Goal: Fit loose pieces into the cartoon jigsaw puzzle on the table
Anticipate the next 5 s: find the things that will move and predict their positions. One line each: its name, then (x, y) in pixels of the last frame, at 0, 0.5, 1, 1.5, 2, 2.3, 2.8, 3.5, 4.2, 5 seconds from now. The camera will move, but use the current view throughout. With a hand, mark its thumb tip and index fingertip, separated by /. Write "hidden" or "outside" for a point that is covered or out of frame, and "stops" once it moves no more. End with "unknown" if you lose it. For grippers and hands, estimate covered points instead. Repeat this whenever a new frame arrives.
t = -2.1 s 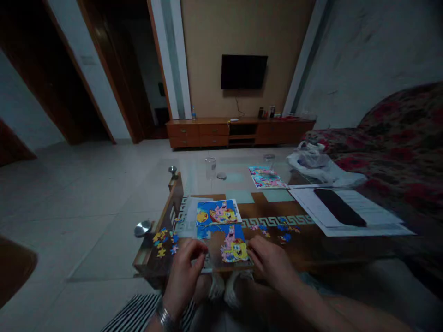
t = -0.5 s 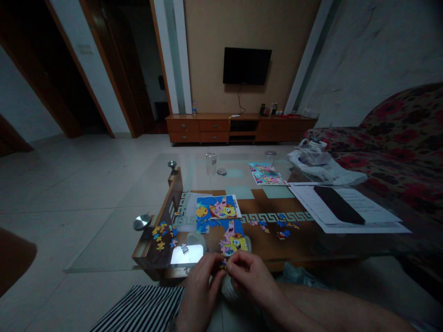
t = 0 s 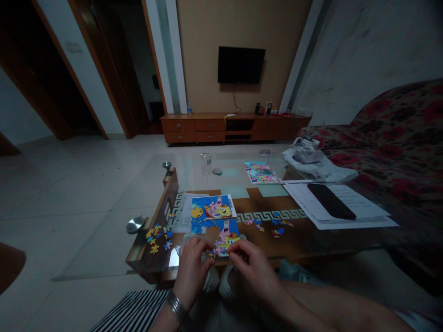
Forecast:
left hand: (209, 259)/(213, 252) (210, 259)/(213, 250) (210, 255)/(215, 252) (211, 255)/(212, 251) (205, 255)/(209, 254) (207, 256)/(208, 252) (201, 254)/(204, 255) (182, 248)/(187, 248) stops
right hand: (231, 254)/(228, 256) (232, 254)/(228, 256) (232, 256)/(229, 259) (232, 258)/(229, 261) (232, 259)/(228, 262) (233, 260)/(228, 263) (233, 263)/(229, 265) (262, 231)/(264, 231) (250, 222)/(249, 222) (267, 210)/(261, 207)

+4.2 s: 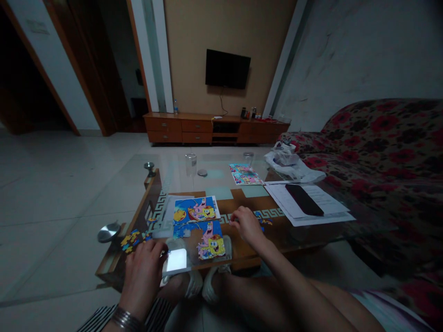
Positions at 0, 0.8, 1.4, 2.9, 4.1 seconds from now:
pink and blue puzzle piece: hidden hidden (269, 222) (195, 253) (199, 251)
left hand: (160, 255)/(167, 253) (160, 255)/(167, 252) (162, 255)/(167, 253) (185, 265)/(192, 263) (194, 257)/(195, 256)
right hand: (233, 222)/(232, 222) (248, 210)/(243, 208) (275, 225)/(269, 225) (198, 252)/(198, 254) (214, 257)/(211, 254)

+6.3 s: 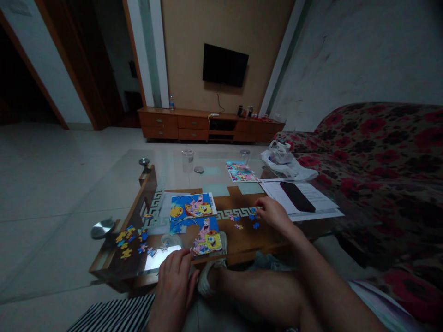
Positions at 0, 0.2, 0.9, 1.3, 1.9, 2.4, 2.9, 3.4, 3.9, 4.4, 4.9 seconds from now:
blue and orange puzzle piece: hidden (258, 216) (258, 216) hidden hidden hidden (247, 210) (250, 210) (200, 229) (193, 239) (190, 241)
left hand: (193, 269)/(195, 256) (190, 269)/(195, 256) (189, 268)/(194, 256) (186, 267)/(193, 258) (183, 269)/(194, 256) (183, 269)/(194, 256) (183, 270)/(194, 258) stops
right hand: (257, 211)/(253, 209) (268, 219)/(263, 212) (266, 216)/(265, 214) (244, 215)/(242, 215) (234, 223)/(226, 220) (237, 219)/(232, 218) (249, 211)/(245, 211) (250, 210)/(249, 212) (204, 232)/(201, 235) (196, 239)/(192, 244) (195, 241)/(192, 244)

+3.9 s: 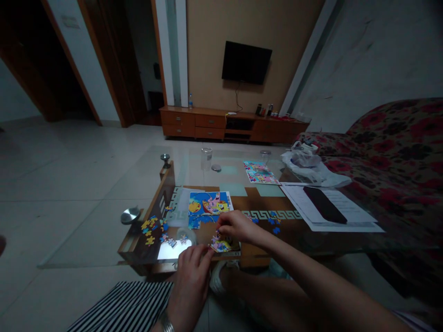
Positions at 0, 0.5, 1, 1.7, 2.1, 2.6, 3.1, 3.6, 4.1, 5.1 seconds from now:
blue and orange puzzle piece: (218, 227) (211, 236) (208, 238) (208, 237) (207, 237) (208, 237) (208, 237) (212, 228) (212, 233) (208, 237)
right hand: (222, 230)/(219, 233) (214, 236)/(210, 241) (213, 238)/(210, 241) (212, 238)/(208, 241) (212, 237)/(208, 241) (211, 238)/(207, 240) (212, 239)/(207, 241) (216, 225)/(209, 227) (215, 229)/(209, 233) (210, 238)/(207, 240)

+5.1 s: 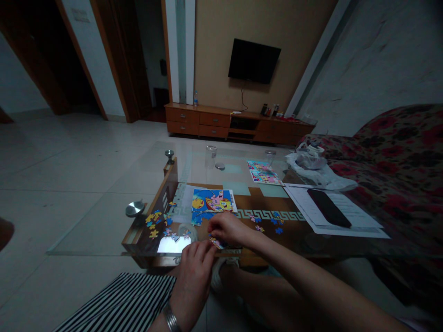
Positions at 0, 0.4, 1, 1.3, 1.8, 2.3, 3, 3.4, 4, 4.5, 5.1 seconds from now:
right hand: (213, 235)/(209, 236) (215, 231)/(213, 234) (213, 239)/(212, 235) (214, 240)/(212, 235) (211, 240)/(208, 236) (211, 240)/(205, 237) (213, 232)/(206, 230) (213, 230)/(208, 229) (214, 228)/(208, 225) (215, 231)/(214, 235) (217, 235)/(214, 236)

